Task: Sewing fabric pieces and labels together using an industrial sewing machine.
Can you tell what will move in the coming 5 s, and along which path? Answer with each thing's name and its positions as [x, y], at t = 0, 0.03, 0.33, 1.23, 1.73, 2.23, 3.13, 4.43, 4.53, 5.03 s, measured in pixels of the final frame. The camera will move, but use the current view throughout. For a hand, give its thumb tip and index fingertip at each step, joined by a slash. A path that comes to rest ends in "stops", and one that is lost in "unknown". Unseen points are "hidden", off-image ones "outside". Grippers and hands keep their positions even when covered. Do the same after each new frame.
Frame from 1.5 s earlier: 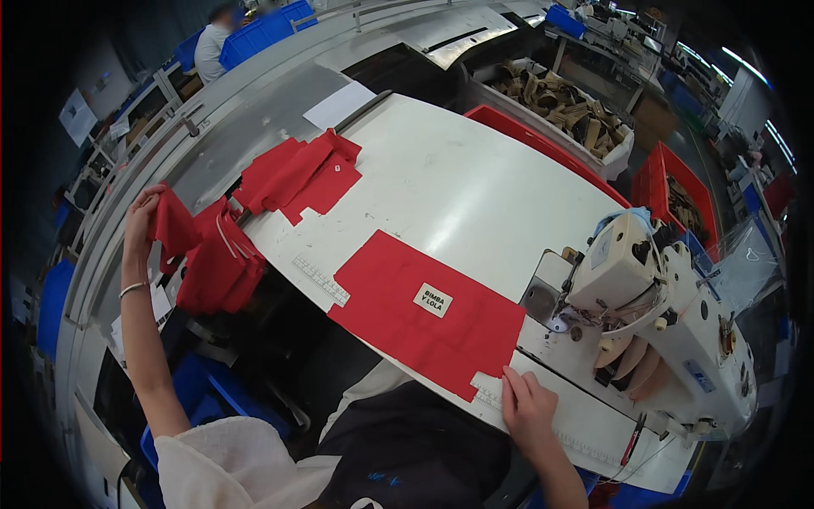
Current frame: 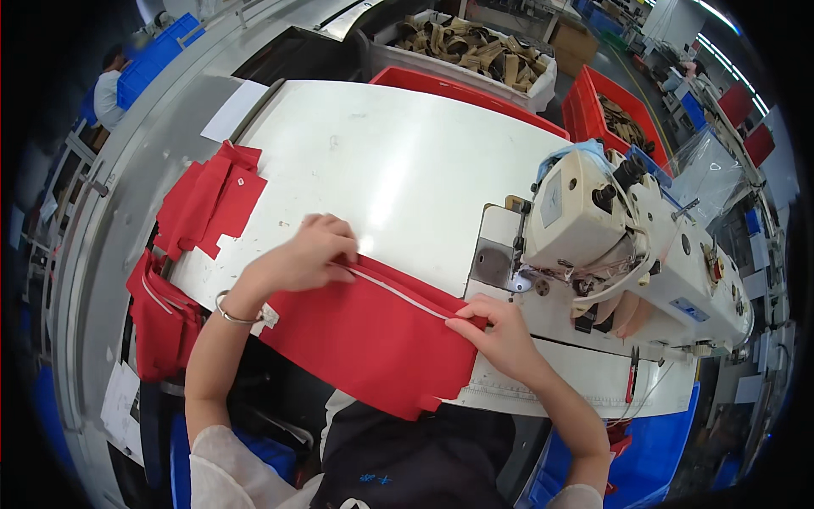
red fabric piece with white strip: [369, 333] [373, 333] [399, 325] [407, 320] [408, 319] [412, 296] [408, 297] [408, 297] [410, 295] [430, 284]
left hand: [348, 275]/[342, 265] [373, 287]/[368, 277] [459, 315]/[458, 310] [476, 305]/[482, 299] [479, 312]/[482, 303] [487, 300]/[489, 294] [481, 302]/[477, 298] [482, 301]/[478, 299] [488, 297]/[484, 295] [495, 273]/[496, 262]
right hand: [450, 325]/[457, 322] [453, 326]/[458, 324] [476, 328]/[474, 317] [485, 329]/[482, 320] [489, 321]/[483, 319] [499, 337]/[494, 323] [484, 351]/[489, 336] [488, 353]/[494, 338] [492, 347]/[497, 332] [513, 317]/[506, 293]

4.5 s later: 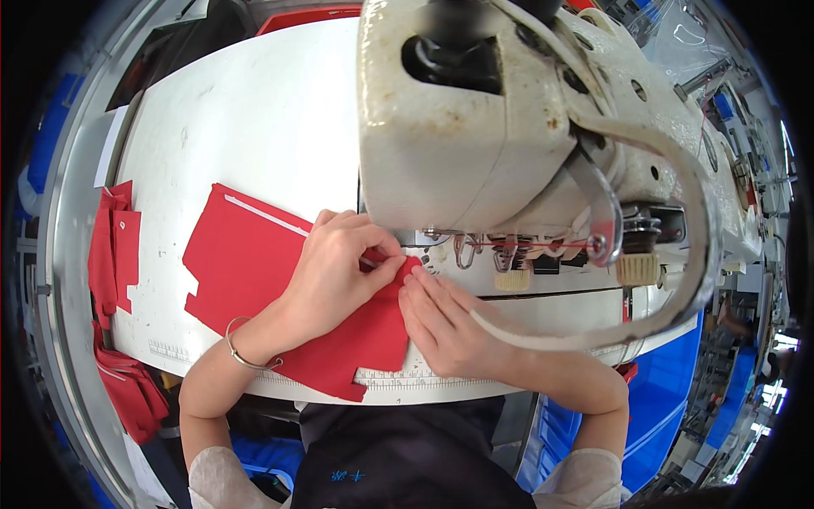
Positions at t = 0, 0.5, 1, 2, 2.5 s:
red fabric piece with white strip: [295, 293] [312, 272] stops
left hand: [396, 263]/[390, 262] [398, 227]/[397, 211] [400, 223]/[398, 207] [360, 260]/[392, 243] [351, 270]/[391, 255]
right hand: [424, 321]/[424, 302] [444, 276]/[421, 250] [443, 267]/[422, 246] [437, 318]/[414, 293] [438, 321]/[422, 297]

